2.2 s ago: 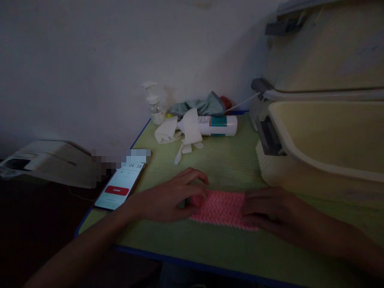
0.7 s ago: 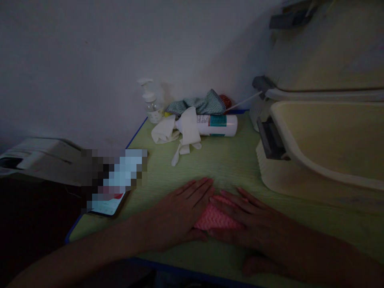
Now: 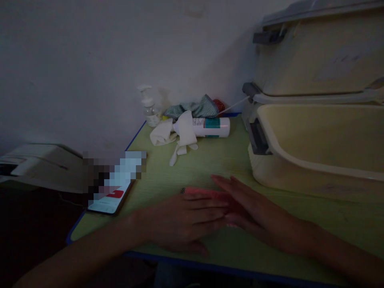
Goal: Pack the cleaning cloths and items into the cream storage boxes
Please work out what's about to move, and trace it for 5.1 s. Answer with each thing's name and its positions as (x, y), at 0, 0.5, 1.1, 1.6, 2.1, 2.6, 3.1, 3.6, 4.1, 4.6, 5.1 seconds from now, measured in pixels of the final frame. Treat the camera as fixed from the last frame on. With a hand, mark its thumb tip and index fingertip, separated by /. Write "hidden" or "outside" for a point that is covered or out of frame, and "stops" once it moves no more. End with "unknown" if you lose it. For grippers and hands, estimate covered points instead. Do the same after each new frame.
pink cleaning cloth: (215, 202) (216, 204) (213, 201) (215, 196) (216, 192) (221, 183) (220, 182) (216, 178) (212, 178) (214, 178) (222, 186)
left hand: (209, 247)/(227, 217) (207, 243)/(228, 221) (204, 222)/(204, 192) (202, 204)/(198, 188) (196, 196)/(195, 178) (200, 197)/(202, 169) (200, 181)/(196, 168) (197, 173)/(192, 171) (191, 164)/(188, 172) (188, 160)/(186, 168) unknown
right hand: (226, 213)/(213, 180) (224, 222)/(212, 188) (227, 213)/(215, 187) (228, 205)/(221, 187) (229, 204)/(232, 199) (236, 186)/(233, 187) (243, 197)/(236, 188) (236, 181)/(233, 183) (229, 195)/(225, 181) (235, 194)/(231, 187) (253, 207)/(234, 187)

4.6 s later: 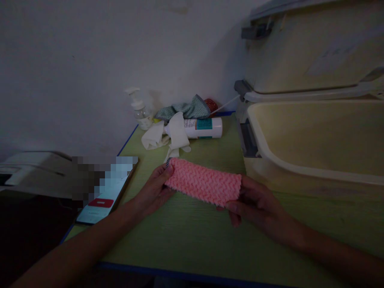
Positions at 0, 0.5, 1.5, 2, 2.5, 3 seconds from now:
pink cleaning cloth: (204, 183) (212, 192) (229, 234) (209, 193) (209, 203) (187, 176)
right hand: (225, 201)/(221, 192) (243, 215)/(225, 193) (221, 211)/(228, 205) (219, 204)/(216, 201) (220, 196)/(218, 202) (229, 204)/(214, 197)

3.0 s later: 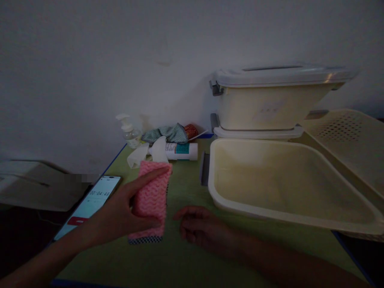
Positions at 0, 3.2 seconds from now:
pink cleaning cloth: (151, 202) (284, 200)
left hand: (161, 216)/(166, 168) (276, 205)/(289, 211)
right hand: (182, 226)/(176, 218) (181, 231)/(188, 230)

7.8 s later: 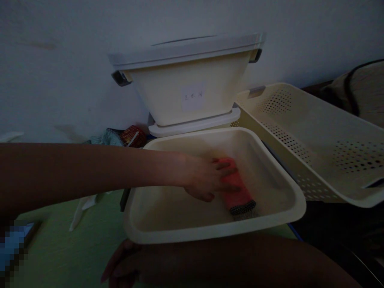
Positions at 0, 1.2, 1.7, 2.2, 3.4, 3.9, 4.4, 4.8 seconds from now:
pink cleaning cloth: (235, 186) (233, 185) (225, 178) stops
white rubber gloves: (83, 206) (83, 206) (83, 206) (83, 206) (83, 206) (83, 206) (83, 206) (60, 186)
left hand: (211, 199)/(238, 188) (210, 210)/(231, 197) (204, 187)/(227, 163) unknown
right hand: (112, 281)/(106, 280) (108, 281)/(105, 280) (107, 283)/(105, 281) (105, 286)/(104, 280) (100, 265)/(109, 262) (77, 277)/(95, 262) (91, 266)/(103, 254) (92, 268)/(104, 256)

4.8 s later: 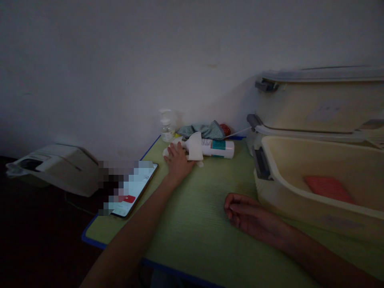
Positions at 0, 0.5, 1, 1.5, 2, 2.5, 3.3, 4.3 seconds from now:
white rubber gloves: (188, 149) (190, 146) (191, 147) (193, 146) (202, 149) (213, 161) (209, 168) hidden
left hand: (194, 159)/(180, 143) (193, 158)/(195, 155) (204, 160)/(202, 164) (193, 149)/(191, 153) (199, 157)/(203, 151) (205, 165)/(209, 167) (204, 165)/(203, 164) unknown

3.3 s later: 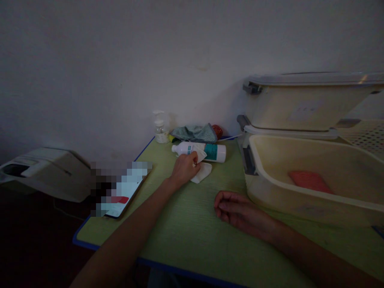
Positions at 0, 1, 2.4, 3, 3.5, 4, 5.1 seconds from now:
white rubber gloves: (200, 166) hidden (167, 158) stops
right hand: (219, 206)/(218, 204) (218, 208)/(217, 207) (217, 210)/(217, 208) (217, 208)/(217, 209) (217, 209)/(217, 210) (217, 209)/(217, 210) (200, 171)/(190, 163)

